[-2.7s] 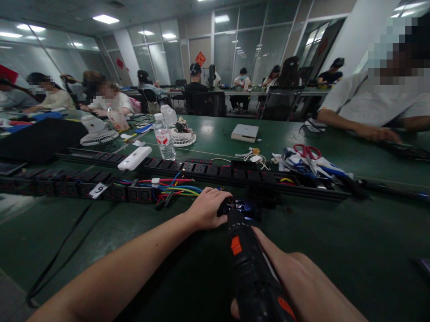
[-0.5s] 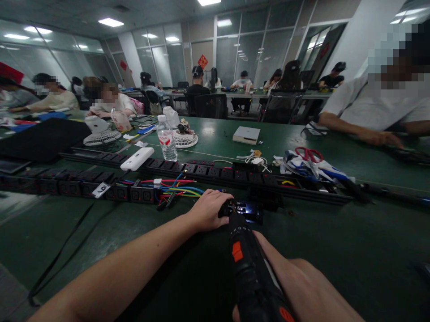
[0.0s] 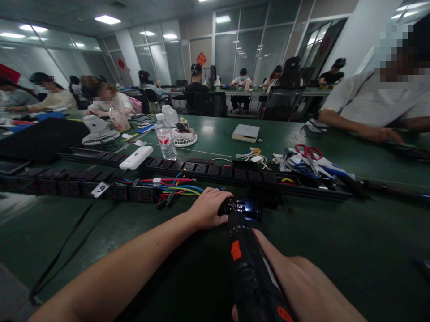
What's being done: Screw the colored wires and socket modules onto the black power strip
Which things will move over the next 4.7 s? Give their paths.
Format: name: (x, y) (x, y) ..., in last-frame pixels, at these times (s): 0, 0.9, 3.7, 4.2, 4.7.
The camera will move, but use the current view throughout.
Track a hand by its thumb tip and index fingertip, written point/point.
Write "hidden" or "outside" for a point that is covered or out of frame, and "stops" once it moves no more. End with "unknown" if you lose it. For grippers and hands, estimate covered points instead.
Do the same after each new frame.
right hand: (251, 294)/(239, 241) (249, 315)/(238, 245) unknown

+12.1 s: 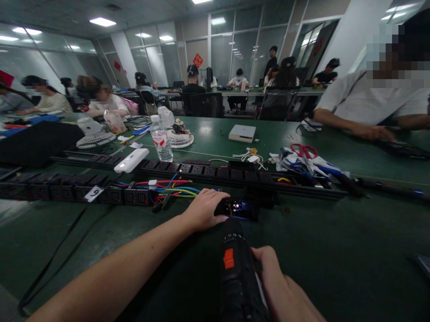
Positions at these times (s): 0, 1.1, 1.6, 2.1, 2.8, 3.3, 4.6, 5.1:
black and orange cordless drill: (239, 277) hidden hidden hidden hidden hidden (293, 254) (293, 254)
left hand: (224, 216)/(231, 197) (229, 219)/(231, 196) (232, 223)/(223, 203) (232, 226)/(222, 205) (218, 205)/(218, 206) (219, 202)/(216, 205) stops

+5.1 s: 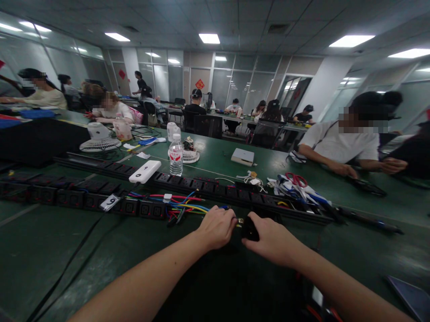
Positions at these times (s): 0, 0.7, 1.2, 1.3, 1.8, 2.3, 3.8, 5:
black socket module: (251, 230) (249, 238) (249, 237) (251, 239) (261, 254) hidden (260, 263) (260, 263)
right hand: (245, 239)/(249, 227) (244, 247)/(247, 233) (245, 246)/(246, 233) (247, 246)/(247, 234) (257, 263)/(254, 245) (239, 244)/(245, 233) (250, 223)/(248, 224) (269, 232)/(271, 237)

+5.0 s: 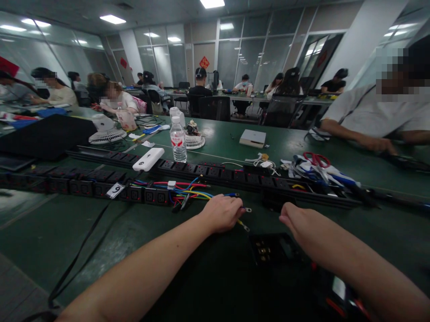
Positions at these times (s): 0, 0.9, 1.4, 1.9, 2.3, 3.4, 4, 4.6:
black socket module: (272, 250) (272, 250) (266, 233) (266, 233) (263, 229) (258, 223) (250, 225) (259, 229)
left hand: (244, 211)/(238, 210) (244, 210)/(240, 209) (244, 211)/(238, 210) (243, 214)/(237, 213) (243, 209)/(236, 210) (241, 211)/(239, 212) (236, 216)/(243, 209) (238, 210)/(244, 207)
right hand: (282, 217)/(284, 223) (278, 266)/(264, 225) (270, 247)/(270, 229) (271, 246)/(272, 225) (267, 244)/(271, 226) (258, 235)/(262, 221) (251, 237)/(252, 220) (318, 235)/(312, 222)

